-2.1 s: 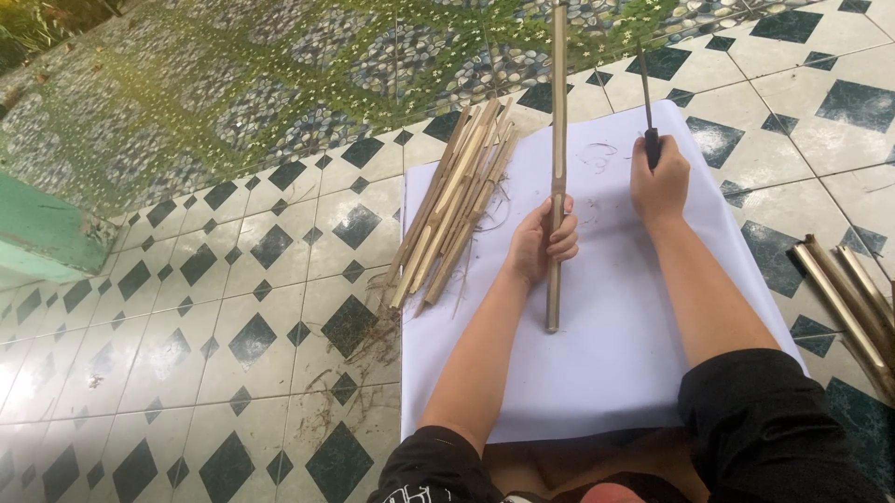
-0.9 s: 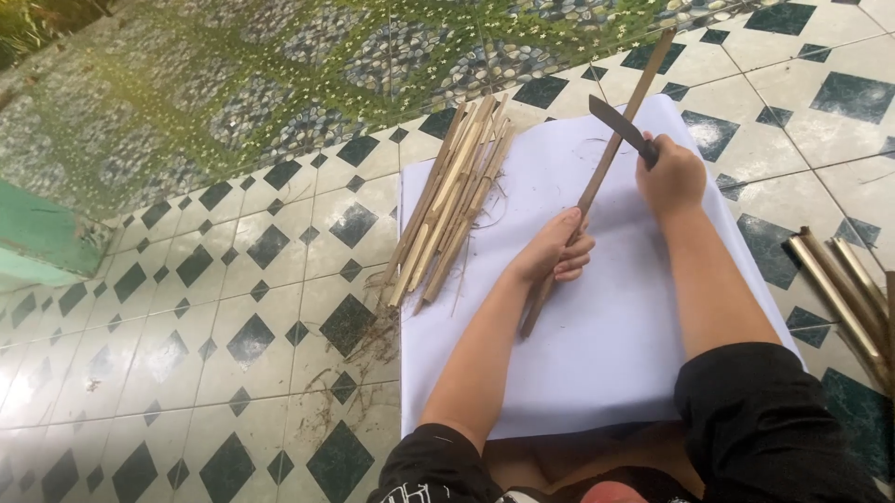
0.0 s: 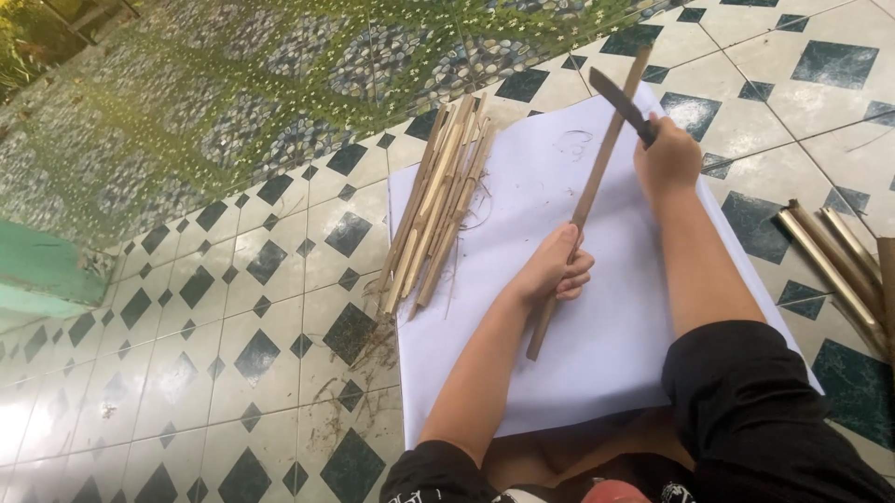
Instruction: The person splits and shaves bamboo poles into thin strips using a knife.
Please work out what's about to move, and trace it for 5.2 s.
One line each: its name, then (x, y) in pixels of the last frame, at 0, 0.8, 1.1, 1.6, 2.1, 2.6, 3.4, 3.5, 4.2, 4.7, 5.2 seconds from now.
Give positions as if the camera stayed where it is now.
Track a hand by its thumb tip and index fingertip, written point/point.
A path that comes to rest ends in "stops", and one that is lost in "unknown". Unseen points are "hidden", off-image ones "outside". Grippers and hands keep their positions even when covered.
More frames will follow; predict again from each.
long bamboo strip: (587, 200) (592, 216) (598, 221) (555, 172) (535, 165) (576, 189) (552, 192) (558, 200) (568, 198) (552, 206) (541, 199)
black-handled knife: (625, 106) (658, 91) (694, 83) (679, 83) (562, 164) (615, 107) (573, 135) (587, 133) (611, 102) (579, 130) (560, 150)
left hand: (573, 219)/(569, 248) (579, 230)/(577, 257) (582, 238)/(583, 263) (545, 216)/(552, 233) (526, 214)/(544, 225) (560, 231)/(575, 249) (544, 223)/(557, 241) (549, 223)/(561, 242) (559, 224)/(565, 245) (546, 225)/(551, 245) (532, 218)/(536, 241)
right hand: (650, 122)/(654, 140) (682, 111)/(681, 133) (697, 117)/(700, 127) (670, 107)/(667, 123) (561, 168)/(575, 185) (612, 121)/(616, 154) (581, 155)/(587, 176) (599, 147)/(603, 160) (620, 132)/(623, 152) (599, 144)/(605, 163) (581, 168)/(583, 163)

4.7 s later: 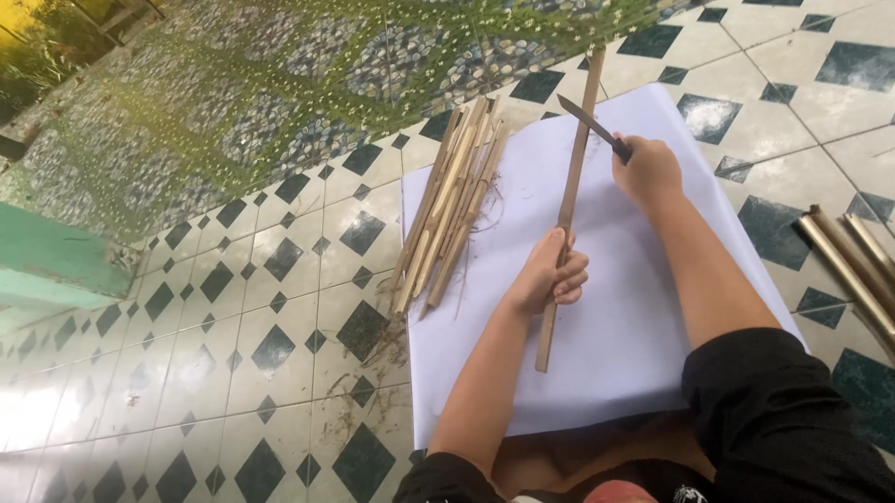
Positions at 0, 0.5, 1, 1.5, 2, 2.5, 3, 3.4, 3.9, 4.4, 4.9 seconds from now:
long bamboo strip: (568, 207) (556, 199) (581, 202) (617, 199) (536, 164) (541, 166) (546, 167) (543, 167) (539, 169) (544, 168) (552, 170)
black-handled knife: (596, 127) (576, 148) (613, 120) (720, 60) (652, 88) (644, 97) (641, 97) (643, 97) (638, 101) (587, 152) (600, 128)
left hand: (561, 226)/(566, 247) (547, 218)/(551, 242) (571, 224)/(575, 245) (597, 226)/(600, 250) (530, 201)/(551, 208) (533, 203)/(556, 209) (538, 203)/(559, 210) (536, 201)/(558, 209) (523, 196)/(556, 213) (532, 200)/(563, 204) (561, 205)/(572, 179)
right hand: (617, 141)/(622, 161) (597, 167)/(599, 162) (640, 130)/(650, 148) (718, 95)/(716, 126) (670, 124)/(679, 131) (666, 127)/(675, 136) (663, 127)/(674, 136) (663, 124)/(674, 134) (662, 126)/(671, 136) (614, 159)/(618, 158) (617, 176)/(622, 163)

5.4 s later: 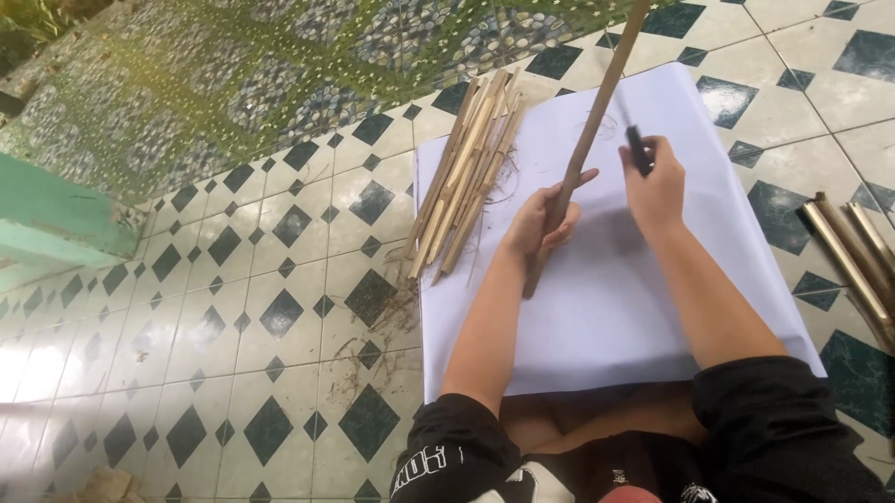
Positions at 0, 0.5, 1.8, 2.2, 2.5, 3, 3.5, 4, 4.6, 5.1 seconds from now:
long bamboo strip: (583, 145) (577, 139) (526, 135) (523, 130) (534, 127) (547, 115) (538, 121) (540, 124) (538, 133) (565, 127)
black-handled knife: (628, 119) (603, 104) (667, 74) (662, 71) (666, 71) (668, 70) (669, 70) (664, 74) (586, 128) (584, 155)
left hand: (556, 183)/(592, 171) (549, 178)/(587, 171) (521, 172)/(556, 167) (532, 179)/(546, 202) (534, 179)/(547, 216) (531, 186)/(560, 227) (527, 182)/(555, 222) (529, 180)/(552, 206) (553, 177)/(557, 152) (561, 177)/(575, 192)
right hand: (623, 148)/(640, 146) (617, 145)/(626, 143) (655, 126)/(661, 131) (652, 125)/(656, 131) (656, 123)/(659, 128) (659, 122)/(659, 136) (657, 122)/(657, 136) (656, 124)/(655, 135) (584, 145)/(600, 166) (590, 162)/(603, 176)

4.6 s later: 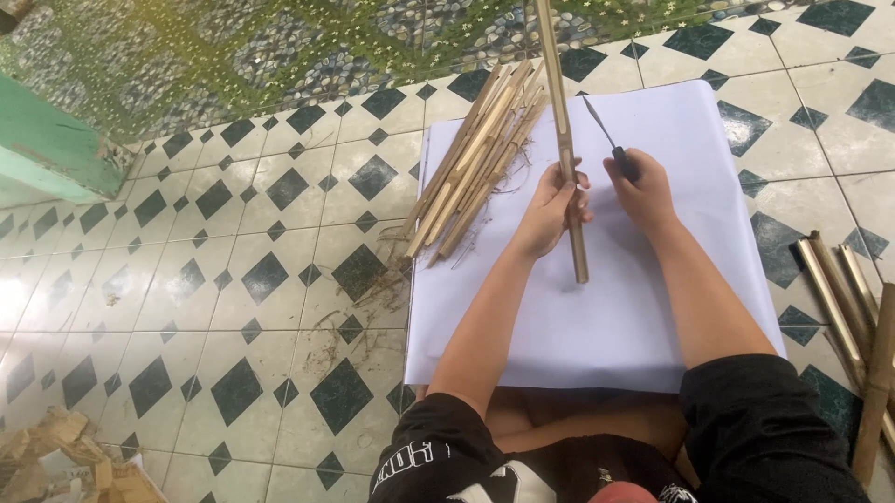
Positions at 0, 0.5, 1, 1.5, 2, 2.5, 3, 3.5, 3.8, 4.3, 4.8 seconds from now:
long bamboo strip: (564, 136) (592, 133) (600, 141) (585, 143) (588, 147) (593, 151) (609, 150) (618, 147) (606, 145) (602, 153) (614, 154)
black-handled knife: (608, 137) (602, 164) (602, 161) (588, 171) (575, 180) (585, 171) (628, 134) (615, 146) (618, 143) (600, 158) (572, 184)
left hand: (572, 181)/(580, 157) (579, 182)/(592, 199) (586, 193)/(596, 206) (577, 185)/(585, 198) (581, 183)/(583, 199) (579, 180)/(581, 194) (592, 182)/(592, 199) (595, 188)/(597, 205) (583, 180)/(583, 201) (583, 181)/(581, 201) (589, 189)/(591, 207)
right hand: (604, 154)/(616, 177) (606, 172)/(617, 187) (632, 159)/(631, 191) (620, 168)/(627, 195) (615, 169)/(616, 188) (622, 175)/(621, 185) (648, 168)/(652, 173) (649, 161)/(646, 173) (645, 154)/(645, 176) (641, 159)/(635, 179) (618, 170)/(623, 188)

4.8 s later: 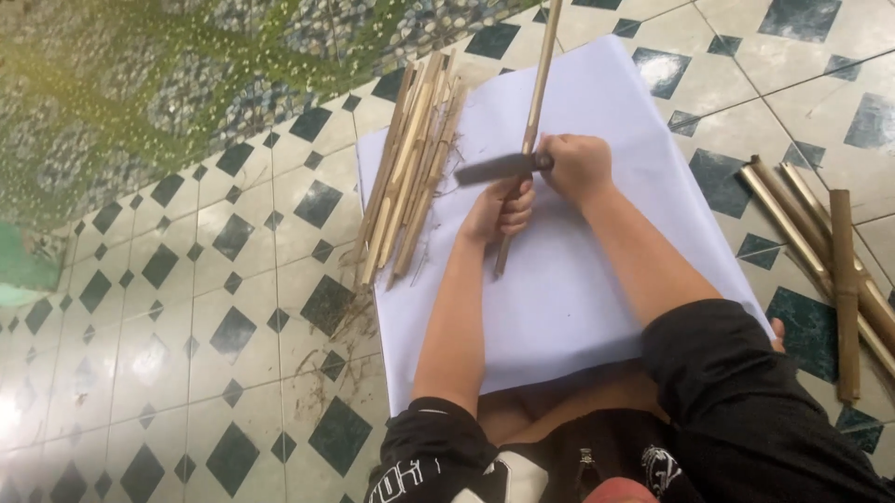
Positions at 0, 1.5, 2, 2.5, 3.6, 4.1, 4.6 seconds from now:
long bamboo strip: (531, 131) (524, 114) (529, 110) (527, 109) (525, 108) (518, 106) (513, 110)
black-handled knife: (505, 168) (511, 153) (530, 109) (541, 97) (531, 119) (517, 144) (508, 149)
left hand: (517, 170)/(523, 187) (507, 166)/(511, 185) (510, 163)/(513, 185) (509, 163)/(512, 186) (508, 160)/(513, 183) (502, 161)/(510, 179) (498, 159)/(506, 179)
right hand: (544, 144)/(553, 161) (546, 152)/(548, 147) (557, 131)/(563, 132) (560, 130)/(571, 133) (556, 126)/(562, 133) (546, 143)/(556, 145) (543, 133)/(554, 148)

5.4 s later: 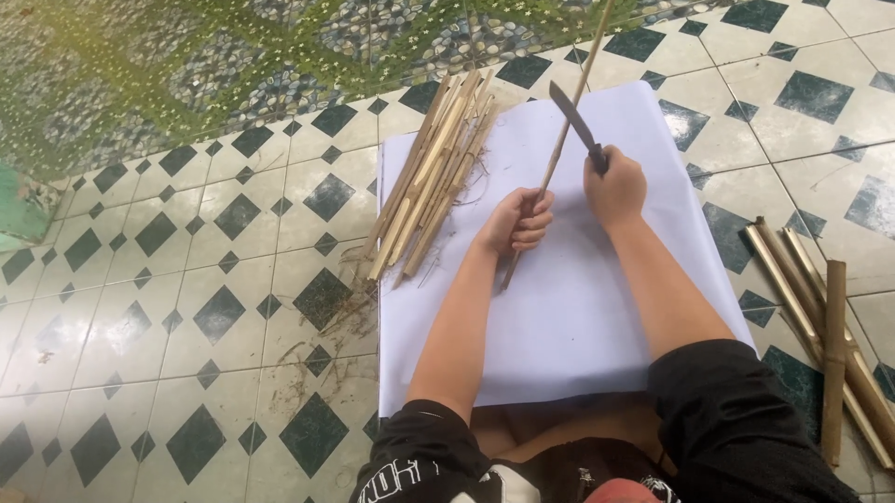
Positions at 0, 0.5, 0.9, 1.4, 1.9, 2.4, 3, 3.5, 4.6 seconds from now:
black-handled knife: (578, 124) (551, 163) (588, 124) (579, 143) (556, 159) (587, 134) (564, 161) (576, 137) (557, 161)
left hand: (537, 186)/(534, 208) (553, 194)/(522, 215) (551, 183)/(527, 223) (569, 204)/(530, 226) (532, 172)/(543, 225) (541, 176)/(548, 213) (540, 178)/(536, 224) stops
right hand: (599, 159)/(598, 171) (578, 164)/(586, 180) (596, 155)/(602, 164) (588, 164)/(594, 169) (580, 170)/(587, 163) (591, 161)/(600, 164) (578, 168)/(581, 179) (591, 161)/(589, 174) (579, 180)/(577, 181)

